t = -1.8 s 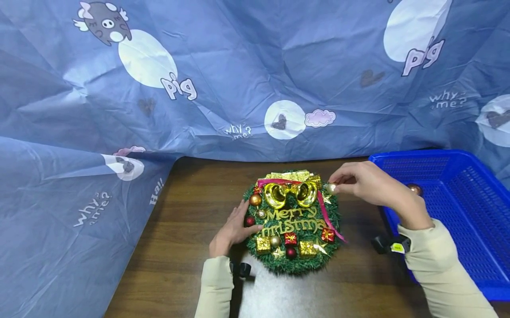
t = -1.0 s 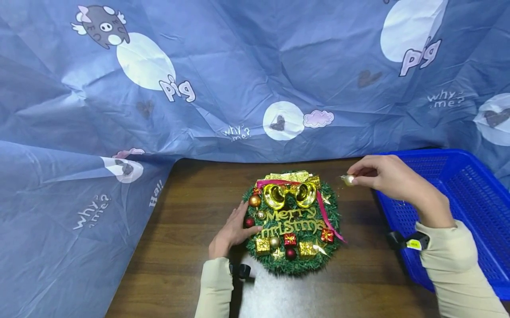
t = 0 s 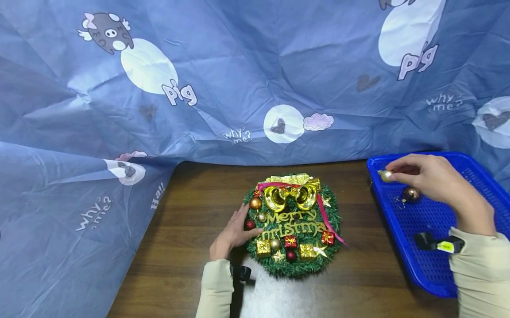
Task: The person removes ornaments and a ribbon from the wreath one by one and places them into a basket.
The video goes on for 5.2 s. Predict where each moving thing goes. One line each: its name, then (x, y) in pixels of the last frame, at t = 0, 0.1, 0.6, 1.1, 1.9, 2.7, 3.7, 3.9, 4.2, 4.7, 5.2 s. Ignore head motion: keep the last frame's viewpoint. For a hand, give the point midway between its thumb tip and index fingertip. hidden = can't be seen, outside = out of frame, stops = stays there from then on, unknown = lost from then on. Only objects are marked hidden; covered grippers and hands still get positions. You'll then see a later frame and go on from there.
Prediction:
small pale gold ball ornament: (386, 176) (390, 176) (403, 175) (402, 181) (396, 199) (396, 205) stops
right hand: (377, 175) (381, 175) (392, 174) (393, 180) (386, 197) (388, 202) (382, 182) (375, 180) (365, 180) (347, 184) (323, 196)

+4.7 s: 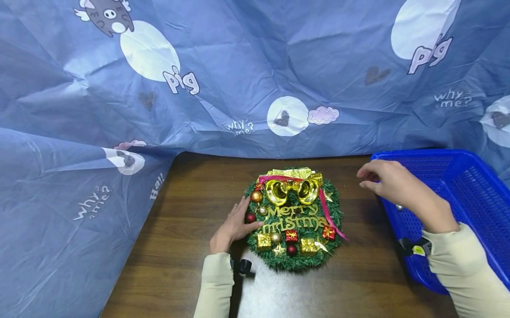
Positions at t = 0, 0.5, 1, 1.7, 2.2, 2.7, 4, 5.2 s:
dark red ball ornament: (292, 250) (292, 250) (292, 250) (292, 250) hidden hidden (299, 221) (352, 190)
right hand: (352, 180) (326, 192) (303, 211) (286, 241) (285, 246) (285, 249) (293, 221) (342, 188)

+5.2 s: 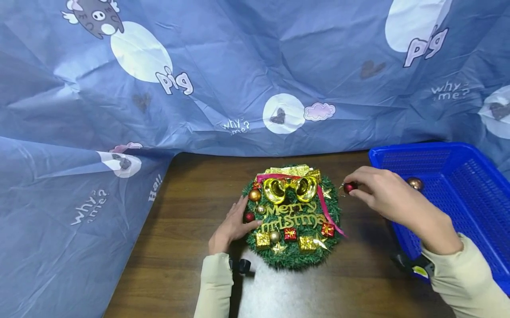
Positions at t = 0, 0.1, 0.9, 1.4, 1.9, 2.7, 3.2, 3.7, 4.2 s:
dark red ball ornament: (349, 187) (358, 186) (411, 178) (423, 184) (423, 197) (420, 203) (417, 208) stops
right hand: (339, 186) (348, 185) (400, 176) (411, 181) (411, 197) unknown

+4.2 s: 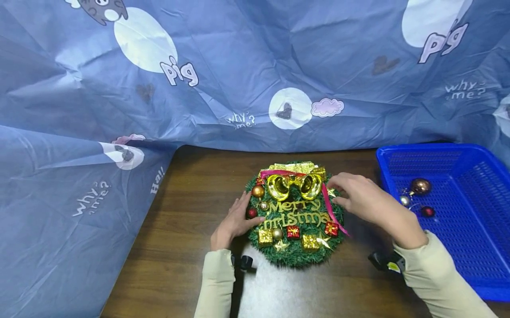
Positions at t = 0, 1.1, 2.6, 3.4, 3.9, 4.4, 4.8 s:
small gold ball ornament: (277, 234) (277, 234) (281, 217) (326, 190) (384, 177) (423, 186) (421, 205)
right hand: (323, 194) (271, 231) (274, 217) (316, 189) (374, 176) (411, 184) (406, 202)

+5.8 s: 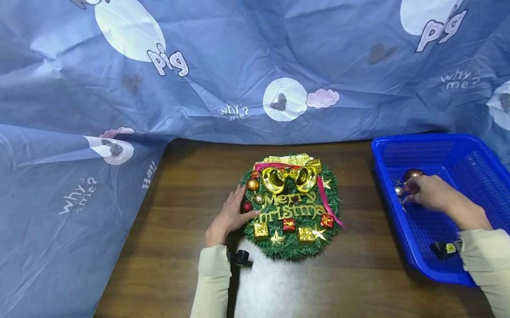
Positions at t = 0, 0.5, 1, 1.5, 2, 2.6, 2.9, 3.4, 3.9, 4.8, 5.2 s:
shiny orange ball ornament: (253, 185) (253, 185) (253, 185) (253, 185) (253, 185) (253, 185) (253, 185) (251, 185) (250, 186) (254, 171) (268, 159)
right hand: (395, 195) (392, 182) (366, 171) (322, 172) (283, 179) (257, 185) (252, 185) (246, 182) (244, 182) (249, 171) (260, 160)

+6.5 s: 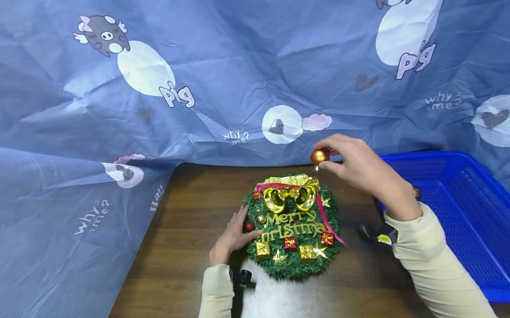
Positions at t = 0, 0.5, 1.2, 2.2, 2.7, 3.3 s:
shiny orange ball ornament: (320, 156) (353, 154) (399, 162) hidden hidden (425, 205)
right hand: (311, 157) (345, 154) (388, 161) unknown

